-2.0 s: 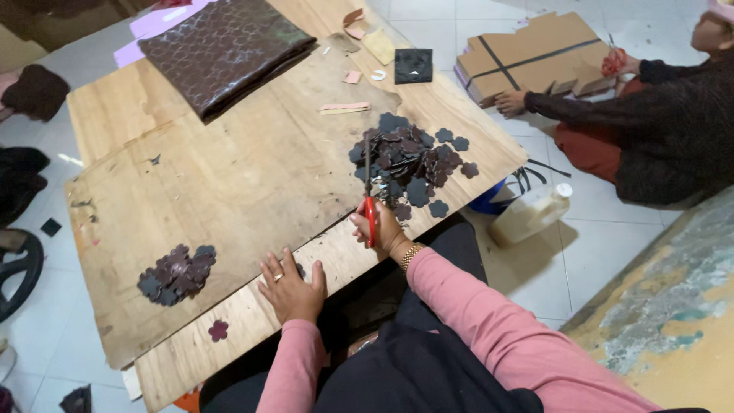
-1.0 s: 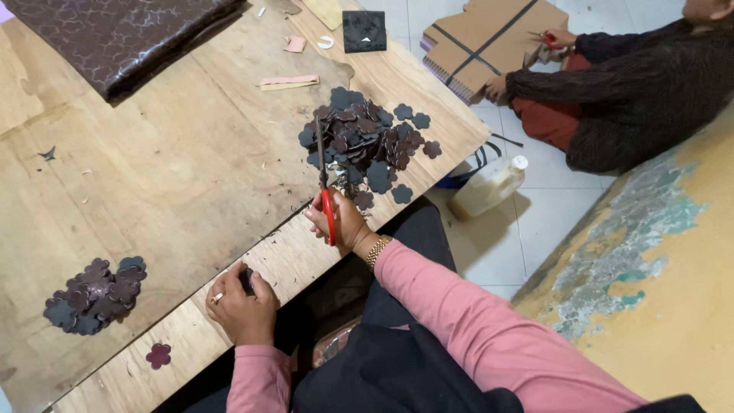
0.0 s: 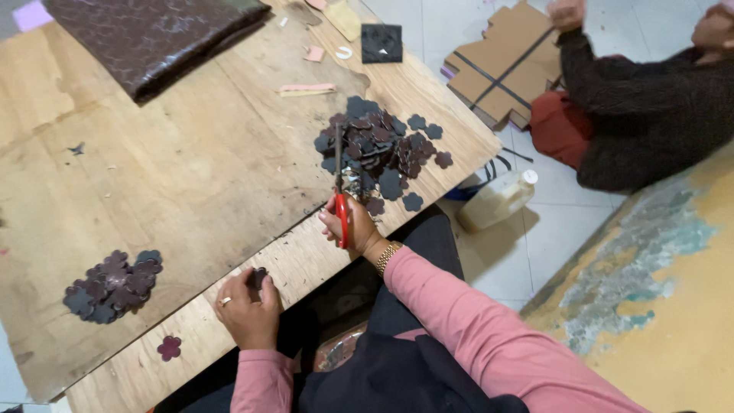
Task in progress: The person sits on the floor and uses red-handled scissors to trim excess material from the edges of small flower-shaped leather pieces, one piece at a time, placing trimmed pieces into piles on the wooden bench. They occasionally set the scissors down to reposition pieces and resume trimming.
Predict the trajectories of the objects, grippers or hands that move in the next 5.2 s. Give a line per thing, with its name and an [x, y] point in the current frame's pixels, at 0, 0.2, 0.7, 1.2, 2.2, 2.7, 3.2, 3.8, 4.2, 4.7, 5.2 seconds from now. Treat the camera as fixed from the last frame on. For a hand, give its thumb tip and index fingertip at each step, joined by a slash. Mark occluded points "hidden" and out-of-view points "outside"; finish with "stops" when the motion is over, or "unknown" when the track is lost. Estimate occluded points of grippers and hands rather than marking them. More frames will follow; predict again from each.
red-handled scissors: [339, 185] [340, 186] [339, 185] [340, 185] [339, 186] [339, 186] [343, 183] [343, 186] [309, 216] [289, 240] [290, 247]
dark brown leather flower: [258, 278] [260, 278] [258, 273] [257, 274] [258, 275] [258, 274] [258, 273] [259, 266] [270, 269] [280, 283] [282, 288]
left hand: [268, 267]/[247, 259] [270, 268]/[253, 258] [260, 267]/[245, 254] [264, 265]/[245, 262] [265, 266]/[249, 261] [263, 268]/[255, 259] [263, 269]/[242, 261] [250, 275]/[240, 269] [248, 288]/[248, 270] [253, 307]/[248, 281] [263, 302]/[262, 291]
right hand: [305, 203]/[316, 196] [306, 205]/[317, 199] [307, 206]/[317, 198] [308, 206]/[318, 199] [309, 206]/[318, 198] [309, 207]/[318, 200] [312, 207]/[317, 199] [319, 208]/[324, 201] [292, 247]/[292, 240] [269, 282]/[272, 264] [273, 287]/[275, 270]

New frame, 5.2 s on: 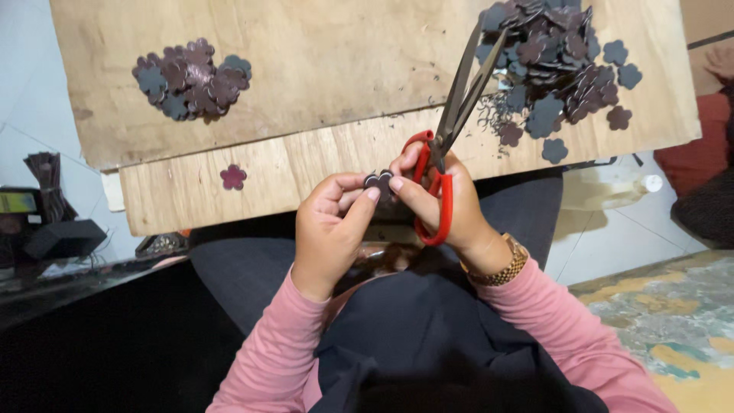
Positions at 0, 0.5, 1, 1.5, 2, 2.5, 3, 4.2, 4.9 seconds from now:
red-handled scissors: [439, 147] [459, 137] [469, 140] [462, 140] [440, 148] [426, 163] [451, 160] [388, 204] [379, 212]
dark brown leather flower: [381, 184] [375, 176] [388, 175] [375, 173] [357, 174] [367, 183] [380, 184] [357, 171] [358, 181]
left hand: [373, 194]/[374, 181] [367, 189]/[366, 164] [377, 204]/[371, 162] [368, 185]/[362, 183] [348, 181]/[343, 168] [360, 193]/[355, 168] [374, 192]/[370, 182] [351, 183]/[325, 142] [352, 193]/[320, 145]
right hand: [396, 184]/[406, 166] [410, 174]/[415, 160] [404, 175]/[421, 157] [410, 170]/[417, 159] [396, 184]/[403, 173] [389, 202]/[391, 189] [395, 196]/[403, 181] [370, 251]/[368, 218] [372, 264]/[362, 224]

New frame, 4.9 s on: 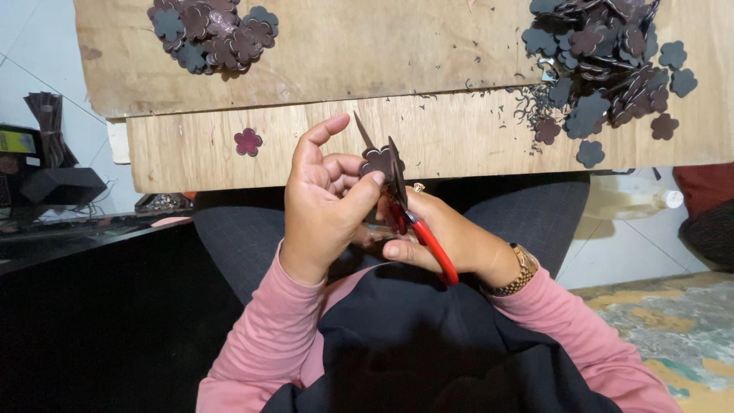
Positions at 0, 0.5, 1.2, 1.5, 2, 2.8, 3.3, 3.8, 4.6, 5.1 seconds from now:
red-handled scissors: [399, 201] [396, 199] [399, 194] [402, 191] [401, 196] [401, 211] [403, 211] [401, 210] [402, 203] [448, 167]
left hand: [374, 178]/[344, 121] [371, 178]/[339, 122] [371, 177]/[368, 167] [381, 174]/[382, 177] [374, 169]/[376, 170] [366, 194]/[364, 196] [369, 197]/[363, 203] [368, 194]/[364, 200] [370, 185]/[368, 182] [375, 174]/[371, 170]
right hand: [386, 256]/[378, 212] [396, 245]/[389, 225] [406, 235]/[394, 225] [408, 237]/[393, 226] [412, 238]/[388, 223] [420, 256]/[398, 244] [432, 247]/[397, 246] [424, 247]/[403, 245] [418, 249]/[397, 236] [407, 201]/[407, 191]

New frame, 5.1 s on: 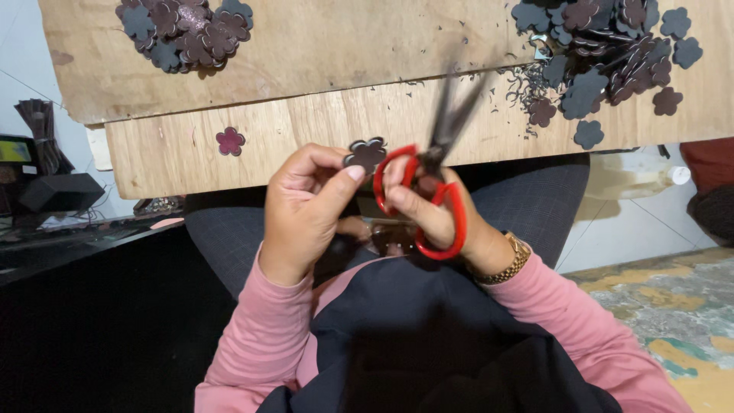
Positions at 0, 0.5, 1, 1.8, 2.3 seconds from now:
red-handled scissors: [434, 158] [449, 148] [486, 131] [464, 148] [469, 153]
dark brown leather flower: [366, 156] [381, 158] [367, 162] [379, 167] [378, 167]
left hand: [356, 170]/[351, 166] [376, 171]/[373, 168] [368, 171]/[368, 171] [379, 179]/[380, 177] [379, 175]/[381, 173]
right hand: [392, 196]/[392, 186] [393, 176]/[410, 160] [416, 166]/[435, 153] [402, 180]/[416, 163] [404, 175]/[423, 170]

